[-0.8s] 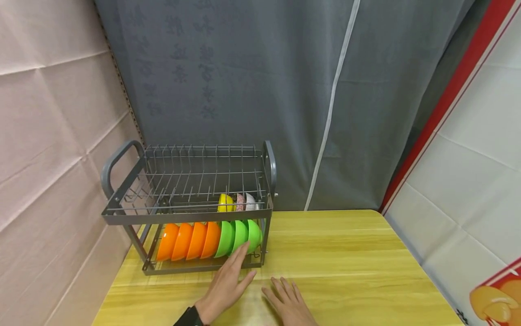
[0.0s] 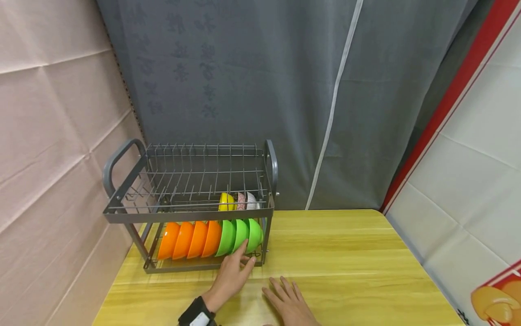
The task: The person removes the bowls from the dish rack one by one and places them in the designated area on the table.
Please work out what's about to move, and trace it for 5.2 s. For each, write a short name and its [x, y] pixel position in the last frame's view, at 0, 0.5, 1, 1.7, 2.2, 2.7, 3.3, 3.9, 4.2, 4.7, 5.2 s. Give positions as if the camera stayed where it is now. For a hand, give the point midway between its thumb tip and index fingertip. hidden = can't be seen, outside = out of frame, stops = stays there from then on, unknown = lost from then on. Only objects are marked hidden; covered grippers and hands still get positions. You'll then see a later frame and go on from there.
left hand: [253, 250] [253, 247] [253, 249] [251, 250] [249, 248] [247, 248] [245, 249] [242, 249] [241, 249] [242, 251] [241, 259]

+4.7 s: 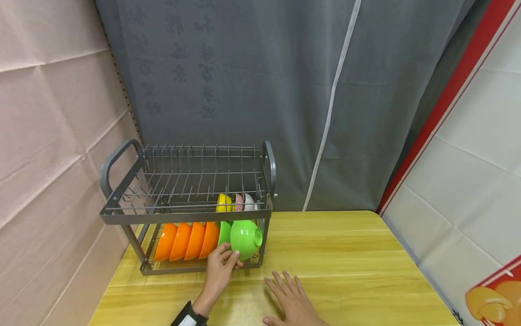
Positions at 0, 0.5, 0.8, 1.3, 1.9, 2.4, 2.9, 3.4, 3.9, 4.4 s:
green plastic bowl: [246, 239] [246, 243] [245, 246] [243, 255] [241, 261] [240, 264] [239, 267] [241, 271] [242, 273] [243, 275]
left hand: [239, 252] [238, 260] [236, 266] [231, 273] [229, 277] [226, 281] [227, 283] [230, 288] [233, 290] [234, 293]
right hand: [266, 301] [267, 299] [269, 297] [272, 290] [272, 282] [272, 278] [269, 275] [260, 278] [252, 284] [244, 289]

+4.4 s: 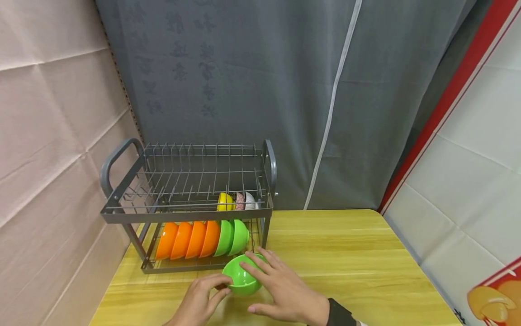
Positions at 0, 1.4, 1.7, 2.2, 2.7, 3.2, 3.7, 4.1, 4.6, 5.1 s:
green plastic bowl: [243, 274] [243, 274] [244, 275] [247, 275] [249, 275] [254, 276] [263, 275] [269, 274] [287, 264] [296, 253]
left hand: [234, 292] [233, 298] [233, 299] [236, 301] [242, 303] [245, 303] [251, 307] [255, 314] stops
right hand: [245, 288] [247, 303] [251, 309] [255, 310] [257, 311] [261, 311] [270, 310] [272, 308] [287, 290] [296, 277]

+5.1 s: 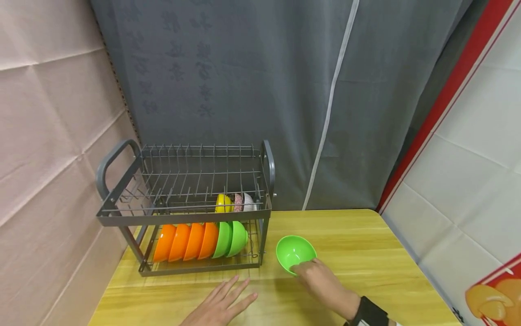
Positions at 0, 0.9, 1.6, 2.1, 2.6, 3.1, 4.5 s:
green plastic bowl: [296, 254] [292, 241] [288, 226] [286, 218] stops
right hand: [296, 279] [293, 265] [289, 246] [286, 237] [286, 234] [285, 234] [276, 223]

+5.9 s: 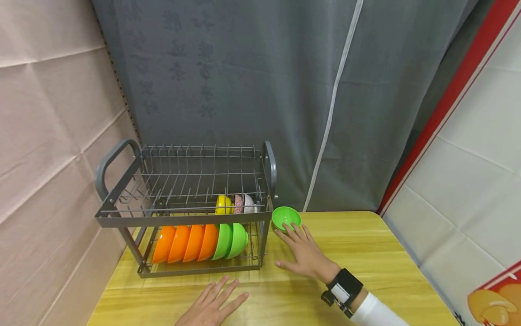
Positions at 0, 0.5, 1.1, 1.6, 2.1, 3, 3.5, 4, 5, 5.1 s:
left hand: [247, 319] [245, 318] [243, 317] [240, 317] [242, 314] [243, 273] [239, 259] [238, 248] stops
right hand: [278, 248] [281, 260] [280, 282] [276, 293] [275, 295] stops

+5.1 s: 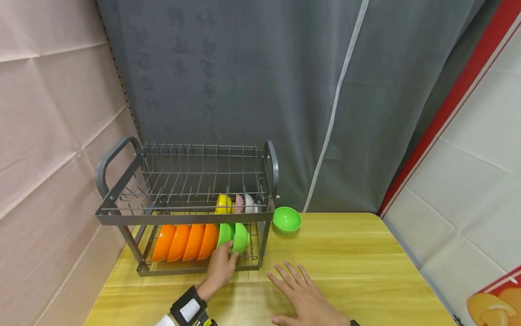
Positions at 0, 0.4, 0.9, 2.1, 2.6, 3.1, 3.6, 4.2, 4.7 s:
green plastic bowl: [240, 239] [240, 239] [244, 239] [241, 247] [240, 260] [239, 269] [242, 273] [246, 282] [248, 283]
left hand: [236, 249] [234, 247] [240, 247] [240, 267] [244, 282] [244, 296] [246, 306] [259, 323] outside
right hand: [272, 299] [272, 299] [273, 297] [275, 289] [276, 283] [270, 279] [258, 285] [243, 306] [243, 310]

